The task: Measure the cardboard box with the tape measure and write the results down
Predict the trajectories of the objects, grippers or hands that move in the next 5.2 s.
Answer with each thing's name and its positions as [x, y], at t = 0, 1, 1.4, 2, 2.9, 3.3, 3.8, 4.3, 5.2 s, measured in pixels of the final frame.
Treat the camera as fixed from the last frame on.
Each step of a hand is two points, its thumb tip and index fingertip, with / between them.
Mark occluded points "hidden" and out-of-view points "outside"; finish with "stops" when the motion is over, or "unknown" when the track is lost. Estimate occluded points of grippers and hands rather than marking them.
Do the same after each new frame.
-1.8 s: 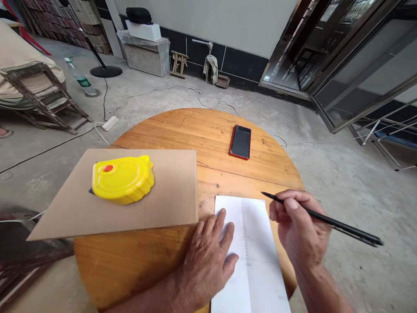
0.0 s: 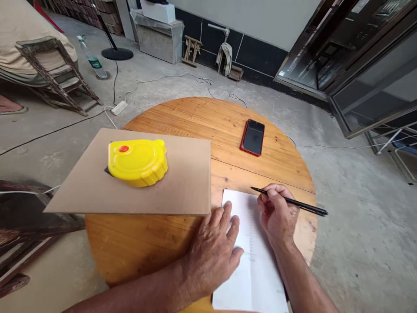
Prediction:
black pen: [290, 201] [257, 204] stops
right hand: [267, 189]/[264, 192] [237, 194]/[234, 197] stops

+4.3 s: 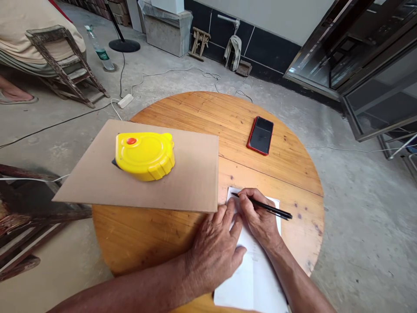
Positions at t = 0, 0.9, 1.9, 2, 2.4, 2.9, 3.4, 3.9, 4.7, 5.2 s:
black pen: [262, 205] [263, 205] [267, 206] [267, 206] [264, 205] [263, 205] [264, 206] [266, 206] [266, 205] [271, 205]

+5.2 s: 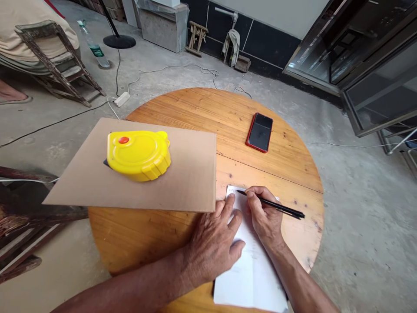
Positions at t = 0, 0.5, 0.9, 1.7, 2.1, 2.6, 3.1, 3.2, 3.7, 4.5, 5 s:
black pen: [271, 203] [268, 203] [266, 203] [275, 202] [277, 195] [306, 241] [267, 228] [268, 230] [275, 218] [277, 220] [275, 225]
white paper sheets: [251, 249] [251, 249] [251, 249] [251, 249] [251, 249] [251, 249] [251, 249] [252, 249] [259, 245] stops
left hand: [240, 241]/[240, 217] [241, 240]/[239, 218] [241, 241]/[239, 217] [240, 240]/[239, 217] [240, 241]/[240, 217] [240, 246]/[240, 219] [236, 263]/[237, 232] [234, 265]/[234, 234] [244, 273]/[242, 239] outside/[236, 276] outside
right hand: [249, 192]/[246, 196] [247, 192]/[244, 195] [246, 191]/[243, 195] [253, 190]/[251, 193] [260, 183]/[256, 182] [290, 228]/[284, 212] [278, 231]/[260, 213] [281, 237]/[264, 219] [273, 239]/[267, 221] [271, 235]/[268, 216] [293, 244]/[288, 224]

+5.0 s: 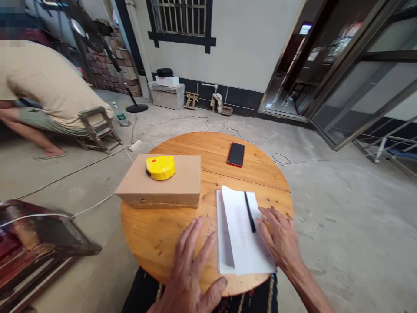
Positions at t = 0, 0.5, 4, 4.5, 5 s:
yellow tape measure: [161, 167] [161, 167] hidden [207, 204] [211, 201]
brown cardboard box: [162, 181] [162, 181] [162, 181] [181, 218] [177, 215]
left hand: [218, 270]/[216, 236] [123, 187]/[116, 174] [66, 255]/[83, 243] [122, 210]/[108, 187] [121, 209]/[125, 193]
right hand: [262, 220]/[260, 210] [204, 190]/[203, 177] unknown

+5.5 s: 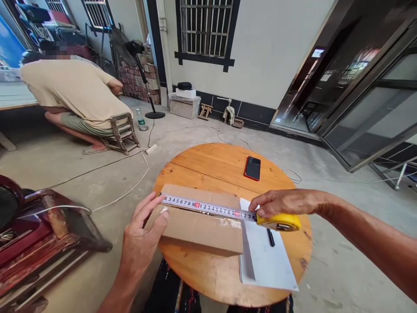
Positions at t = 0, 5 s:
brown cardboard box: [201, 220] [197, 186]
left hand: [164, 211]/[163, 198] [164, 215]/[165, 212]

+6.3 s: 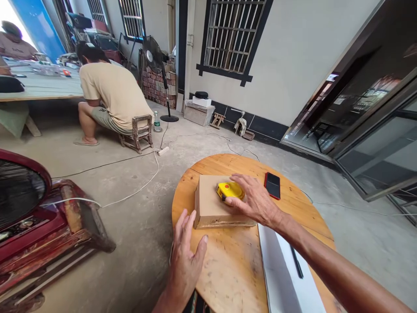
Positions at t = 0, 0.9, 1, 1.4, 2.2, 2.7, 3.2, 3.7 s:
black pen: [296, 260] [298, 254] [296, 246] [326, 259] [351, 265] [300, 245] [296, 238] [291, 237]
yellow tape measure: [229, 191] [221, 187] stops
left hand: [200, 233]/[194, 212] outside outside [287, 294]/[285, 288] [275, 292]/[279, 280] [277, 278]/[277, 261] [277, 276]/[270, 249] [277, 275]/[268, 247]
right hand: [228, 197]/[231, 180] [300, 250]/[299, 248] [295, 252]/[294, 244] [327, 256]/[316, 247] [338, 260]/[327, 252] [286, 233]/[282, 234] [275, 228]/[273, 232] [272, 229]/[271, 232]

